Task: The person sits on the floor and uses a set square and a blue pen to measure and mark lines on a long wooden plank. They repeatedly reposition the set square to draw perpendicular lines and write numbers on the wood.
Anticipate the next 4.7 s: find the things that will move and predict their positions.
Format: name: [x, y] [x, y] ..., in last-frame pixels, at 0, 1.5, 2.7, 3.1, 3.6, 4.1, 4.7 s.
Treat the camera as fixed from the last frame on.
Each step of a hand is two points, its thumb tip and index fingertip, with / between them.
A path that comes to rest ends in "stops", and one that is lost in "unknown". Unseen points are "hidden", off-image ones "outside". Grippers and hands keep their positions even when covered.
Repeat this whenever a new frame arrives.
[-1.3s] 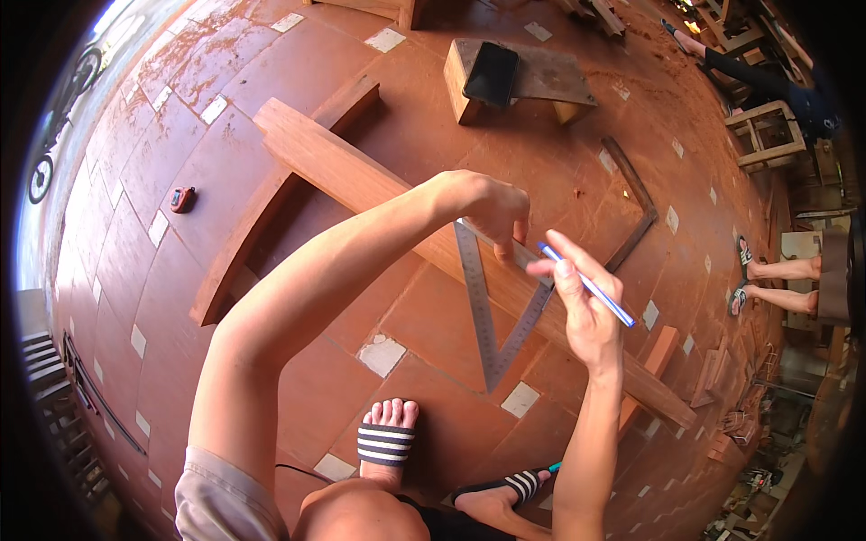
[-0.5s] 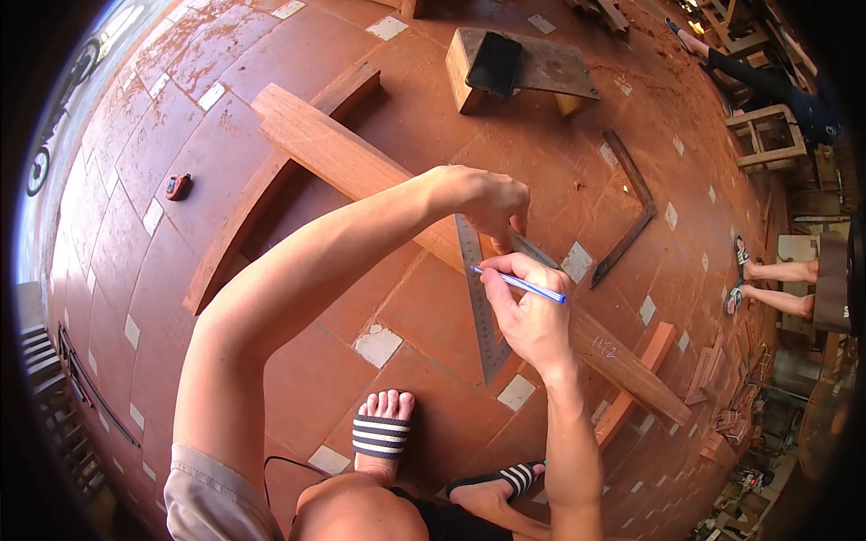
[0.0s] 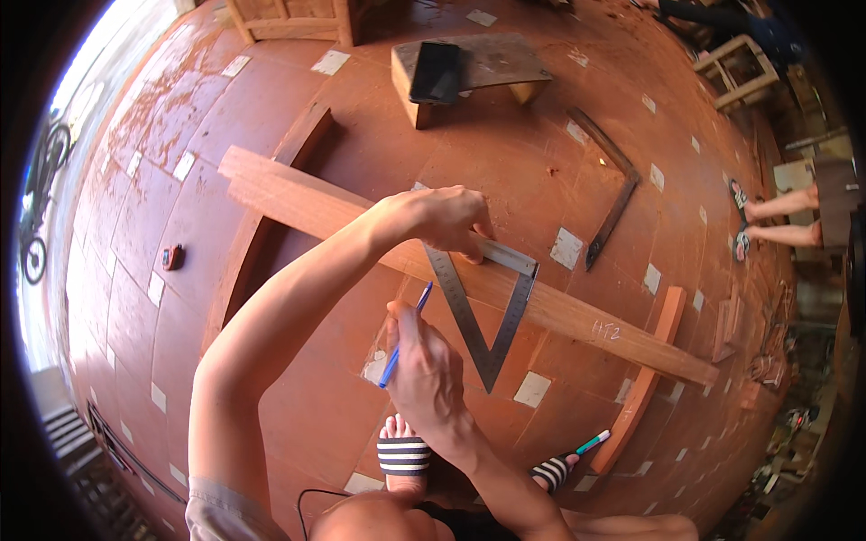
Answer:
metal triangular set square: [486, 298] [484, 299] [489, 287] [495, 286] [489, 296] [492, 281] [524, 270]
blue and white pen: [406, 335] [407, 328] [433, 332] [451, 314] [532, 316] [559, 265] [581, 340]
left hand: [474, 258]/[490, 244] [472, 260]/[491, 246] [473, 263]/[490, 245] [480, 263]/[495, 249] [481, 262]/[495, 243] [488, 248]/[501, 235] [484, 388]/[501, 380]
right hand: [393, 326]/[397, 309] [393, 317]/[407, 305] [426, 304]/[430, 281] [432, 289]/[434, 270] [507, 299]/[511, 279] [513, 258]/[536, 250] [548, 324]/[560, 329]

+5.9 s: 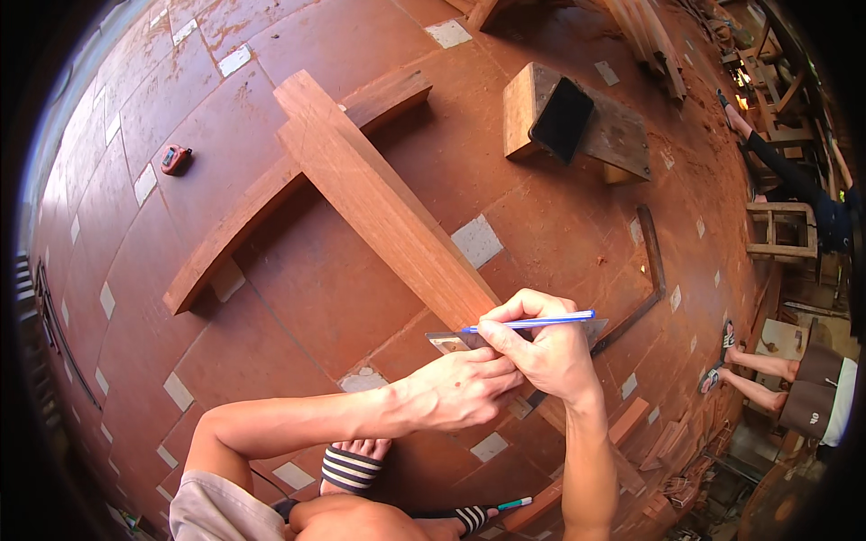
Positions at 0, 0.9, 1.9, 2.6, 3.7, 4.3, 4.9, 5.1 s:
metal triangular set square: [514, 350] [517, 351] [548, 449] [591, 427] [591, 435] [587, 401] [533, 379] [538, 378]
blue and white pen: [528, 322] [520, 317] [675, 494] [654, 446] [597, 419] [680, 471] [647, 481] [644, 478]
left hand: [482, 407]/[513, 387] [478, 408]/[519, 381] [504, 477]/[522, 470] [563, 460]/[578, 448] [562, 463]/[584, 449] [556, 434]/[559, 423] [508, 410]/[506, 399] [516, 414]/[510, 405]
right hand: [484, 324]/[492, 324] [474, 325]/[486, 326] [657, 484]/[658, 485] [635, 441]/[635, 439] [577, 429]/[579, 423] [666, 463]/[665, 460] [639, 476]/[633, 476] [634, 473]/[630, 472]

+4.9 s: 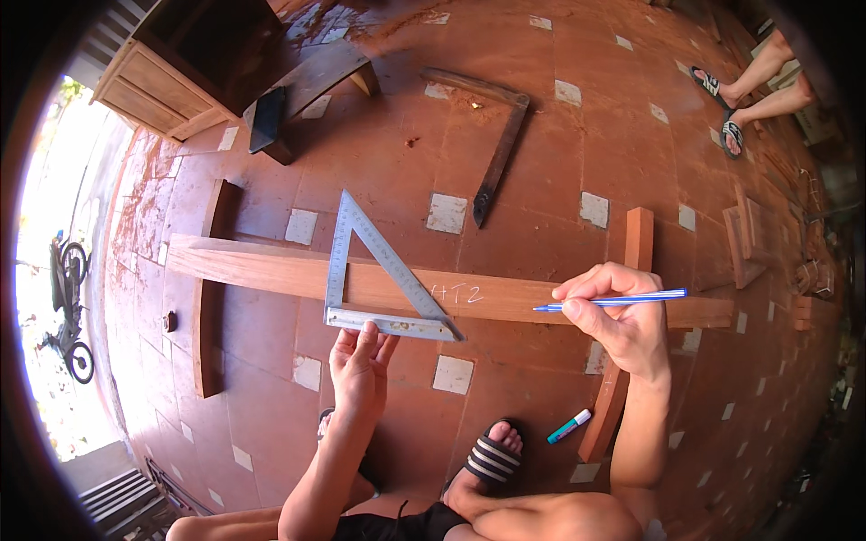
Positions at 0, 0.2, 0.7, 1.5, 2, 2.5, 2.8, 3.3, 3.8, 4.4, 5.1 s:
metal triangular set square: [375, 281] [377, 278] [379, 275] [381, 279] [380, 279] [382, 280] [382, 279] [383, 293] [446, 286] [458, 285] [457, 284]
blue and white pen: [610, 300] [603, 300] [591, 295] [534, 301] [499, 304] [482, 309] [521, 316] [662, 310] [586, 311] [622, 325] [569, 319]
long wooden plank marked HT2: [382, 284] [382, 284] [382, 284] [382, 284] [382, 284] [382, 284] [382, 284] [447, 291] [429, 292] [334, 255] [334, 255]
left hand: [366, 322]/[367, 314] [377, 322]/[378, 318] [396, 336]/[410, 310] [398, 337]/[410, 308] [400, 336]/[411, 310] [401, 334]/[413, 309] [399, 332]/[412, 307] [397, 343]/[407, 322] [455, 343]/[478, 323] [462, 340]/[488, 321] [461, 341]/[485, 320]
right hand: [567, 301]/[573, 307] [561, 302]/[566, 306] [548, 295]/[554, 302] [491, 304]/[500, 307] [466, 300]/[470, 300] [455, 304]/[461, 303] [498, 315]/[499, 305] [638, 331]/[653, 293] [561, 332]/[580, 289] [599, 310]/[596, 288] [544, 313]/[541, 308]

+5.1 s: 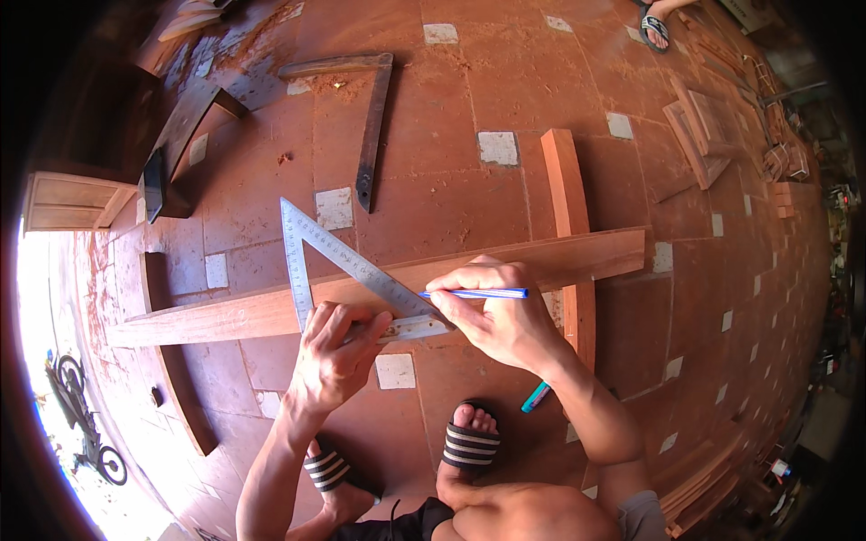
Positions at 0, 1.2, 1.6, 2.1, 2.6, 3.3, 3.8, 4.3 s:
metal triangular set square: [346, 288] [463, 279] [460, 277] [451, 270] [454, 257] [453, 255] [448, 262] [449, 265]
blue and white pen: [474, 293] [507, 334] [501, 323] [493, 302] [498, 283] [491, 280] [476, 280] [474, 285]
left hand: [374, 344]/[385, 318] [433, 329]/[433, 313] [437, 335]/[447, 330] [331, 305]/[335, 287] [279, 240]/[281, 218] [202, 243]/[201, 235] stops
right hand: [438, 296]/[437, 289] [477, 331]/[483, 318] [480, 320]/[483, 309] [480, 313]/[482, 294] [490, 298]/[493, 277] [487, 274]/[488, 270] [464, 306]/[473, 280] [455, 309]/[463, 283]

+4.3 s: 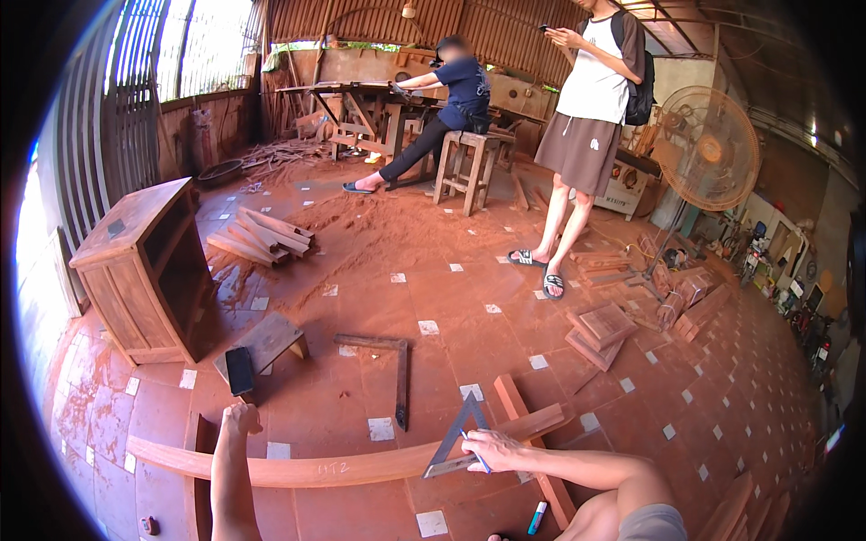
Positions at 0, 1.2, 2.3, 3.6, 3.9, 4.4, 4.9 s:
blue and white pen: [476, 452] [476, 452] [567, 467] hidden hidden hidden hidden
left hand: [257, 430]/[255, 424] [257, 428]/[255, 423] [297, 458]/[294, 455] outside outside outside unknown
right hand: [468, 468]/[471, 451] [470, 469]/[472, 452] [555, 464]/[556, 469] [602, 530]/[615, 526] [586, 524]/[594, 522] [588, 531]/[605, 531] [593, 540]/[613, 540]

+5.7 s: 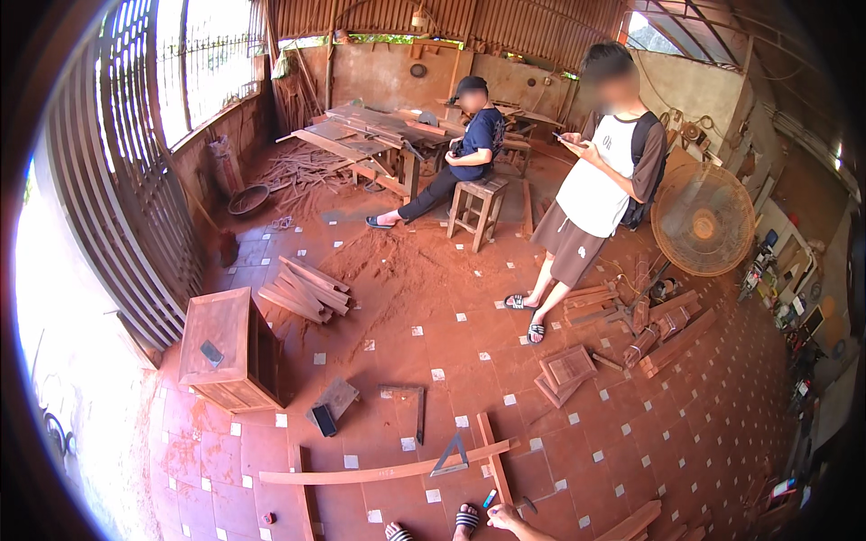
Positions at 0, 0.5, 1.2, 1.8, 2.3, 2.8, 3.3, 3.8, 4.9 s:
left hand: outside outside outside outside outside outside outside [365, 518]/[363, 518] [406, 366]/[402, 370]
right hand: [486, 514]/[491, 520] [484, 516]/[491, 522] [479, 514]/[480, 513] [477, 516]/[477, 510] [485, 516]/[485, 522] [482, 516]/[483, 524] [486, 508]/[486, 513] [514, 499]/[514, 505] [530, 394]/[529, 397]

